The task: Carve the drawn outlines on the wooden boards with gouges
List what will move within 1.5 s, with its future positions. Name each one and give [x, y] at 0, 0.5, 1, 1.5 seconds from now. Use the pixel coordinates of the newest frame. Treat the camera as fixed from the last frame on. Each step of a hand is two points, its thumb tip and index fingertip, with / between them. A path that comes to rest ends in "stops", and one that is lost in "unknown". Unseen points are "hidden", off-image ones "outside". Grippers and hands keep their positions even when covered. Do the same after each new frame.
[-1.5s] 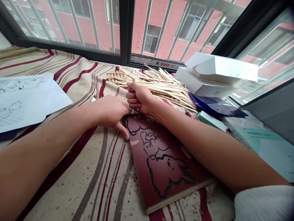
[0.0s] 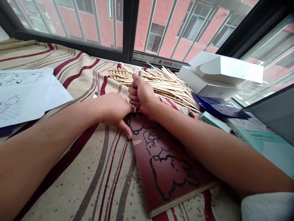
right hand: [131, 71]/[136, 85] [129, 80]/[133, 88] [135, 70]/[141, 84] [127, 64]/[135, 86]

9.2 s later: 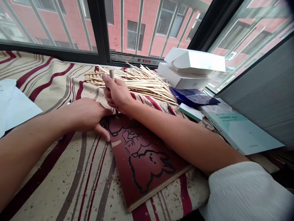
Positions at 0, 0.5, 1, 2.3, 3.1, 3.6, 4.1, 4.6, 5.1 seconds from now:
dark red wooden board with rabbit outlines: [142, 151] [142, 151] [143, 150] [140, 152] [133, 149] [141, 150] [130, 145] [126, 140] [124, 134]
wood-handled carving gouge: [114, 92] [113, 95] [115, 92] [208, 136] [185, 135] [177, 99] [155, 114] [152, 116] [155, 112]
left hand: [112, 137]/[108, 117] [111, 137]/[112, 113] [111, 138]/[109, 118] [99, 131]/[91, 136] [74, 139]/[78, 144] [109, 160]/[99, 163] [164, 201]/[162, 173] [156, 212]/[156, 176] [153, 191]/[156, 161]
right hand: [100, 70]/[110, 87] [100, 80]/[109, 89] [100, 69]/[111, 82] [183, 164]/[193, 160] [174, 141]/[184, 139] [157, 91]/[170, 109] [147, 91]/[152, 114] [141, 96]/[149, 119] [144, 87]/[151, 109]

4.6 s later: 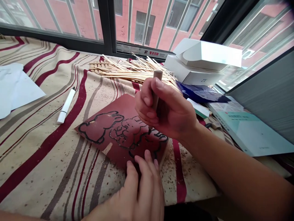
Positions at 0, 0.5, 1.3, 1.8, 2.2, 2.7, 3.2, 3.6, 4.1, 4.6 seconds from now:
dark red wooden board with rabbit outlines: [126, 130] [123, 124] [122, 122] [119, 121] [119, 121] [118, 121] [117, 124] [115, 124] stops
wood-handled carving gouge: [155, 98] [159, 94] [144, 91] [140, 98] [143, 89] [137, 96] [126, 97] [123, 99] [119, 103] [122, 98]
left hand: [152, 201]/[154, 167] [150, 180]/[156, 153] [148, 181]/[152, 153] [150, 179]/[153, 151] [149, 181]/[152, 152] [150, 180]/[153, 150] [150, 183]/[154, 153] [148, 178]/[154, 151] [150, 178]/[154, 152] [152, 179]/[154, 151]
right hand: [144, 73]/[151, 103] [148, 59]/[155, 92] [131, 61]/[140, 90] [121, 74]/[140, 101] [137, 61]/[142, 92] [125, 72]/[135, 102] [94, 81]/[119, 104] [90, 81]/[115, 105] [88, 87]/[115, 105] [104, 79]/[113, 103]

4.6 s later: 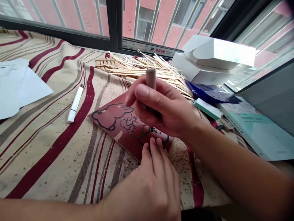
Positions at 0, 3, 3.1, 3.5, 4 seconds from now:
dark red wooden board with rabbit outlines: [130, 124] [141, 131] [142, 138] [143, 137] [156, 134]
wood-handled carving gouge: [151, 98] [137, 102] [137, 103] [133, 109] [155, 102]
left hand: [168, 182]/[168, 153] [164, 178]/[168, 154] [165, 178]/[168, 154] [161, 177]/[169, 155] [161, 175]/[151, 162]
right hand: [138, 76]/[136, 103] [109, 87]/[132, 102] unknown

